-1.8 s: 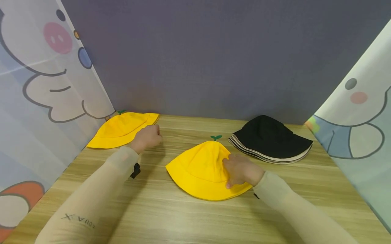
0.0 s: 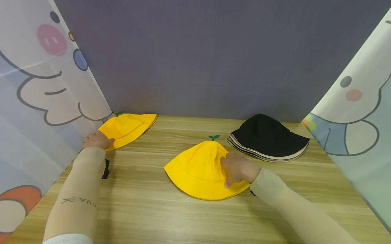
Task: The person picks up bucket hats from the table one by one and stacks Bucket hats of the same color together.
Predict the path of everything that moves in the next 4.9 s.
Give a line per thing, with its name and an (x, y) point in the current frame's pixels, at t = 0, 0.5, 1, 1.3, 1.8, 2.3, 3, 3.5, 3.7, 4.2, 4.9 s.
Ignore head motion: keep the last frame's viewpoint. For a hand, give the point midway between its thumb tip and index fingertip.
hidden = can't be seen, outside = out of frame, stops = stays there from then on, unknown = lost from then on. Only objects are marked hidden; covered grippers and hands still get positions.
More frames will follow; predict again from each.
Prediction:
yellow bucket hat with green sprout: (123, 129) (124, 132) (131, 132) (137, 134) (153, 135) (163, 138) (165, 139) stops
left hand: (99, 138) (101, 142) (112, 142) (116, 142) (131, 140) (141, 140) (142, 142) (144, 145) stops
right hand: (225, 179) (225, 179) (225, 180) (225, 179) (225, 179) (228, 180) (229, 180) (206, 149) (198, 137) (188, 132) (188, 134)

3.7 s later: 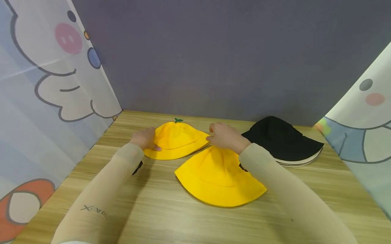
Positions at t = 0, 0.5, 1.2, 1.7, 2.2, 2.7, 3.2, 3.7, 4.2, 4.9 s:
yellow bucket hat with green sprout: (176, 140) (177, 140) (176, 140) (177, 140) (177, 139) (177, 139) (176, 136) (183, 127) (200, 126) (215, 134)
left hand: (153, 144) (153, 143) (153, 144) (153, 143) (153, 143) (155, 144) (150, 134) (154, 129) (168, 127) (184, 133)
right hand: (208, 138) (197, 132) (197, 134) (199, 134) (194, 131) (194, 134) (194, 132) (205, 122) (226, 128) (248, 138)

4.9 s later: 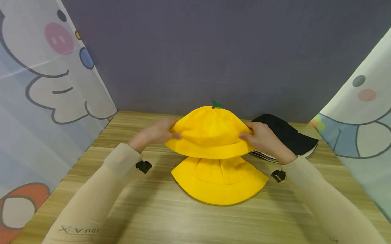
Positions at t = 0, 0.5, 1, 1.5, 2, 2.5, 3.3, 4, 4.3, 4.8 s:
yellow bucket hat with green sprout: (211, 133) (217, 142) (220, 154) (220, 163) (219, 170) stops
yellow bucket hat with green sprout: (219, 177) (219, 177) (219, 177) (219, 177) (219, 177) (219, 177) (219, 177) (219, 177) (219, 177) (221, 202)
left hand: (180, 133) (184, 143) (188, 155) (187, 163) (186, 171) (189, 169) (190, 168) (221, 179) stops
right hand: (243, 137) (254, 147) (258, 158) (255, 166) (252, 175) (246, 175) (247, 173) (248, 174) (244, 177) (238, 187)

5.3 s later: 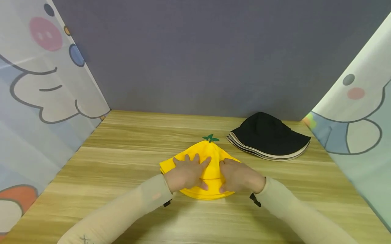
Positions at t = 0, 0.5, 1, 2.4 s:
yellow bucket hat with green sprout: (207, 168) (194, 158) (184, 151) (179, 137)
yellow bucket hat with green sprout: (207, 197) (194, 185) (184, 175) (178, 158)
left hand: (209, 176) (195, 164) unknown
right hand: (220, 181) (206, 172) (195, 159) (187, 142)

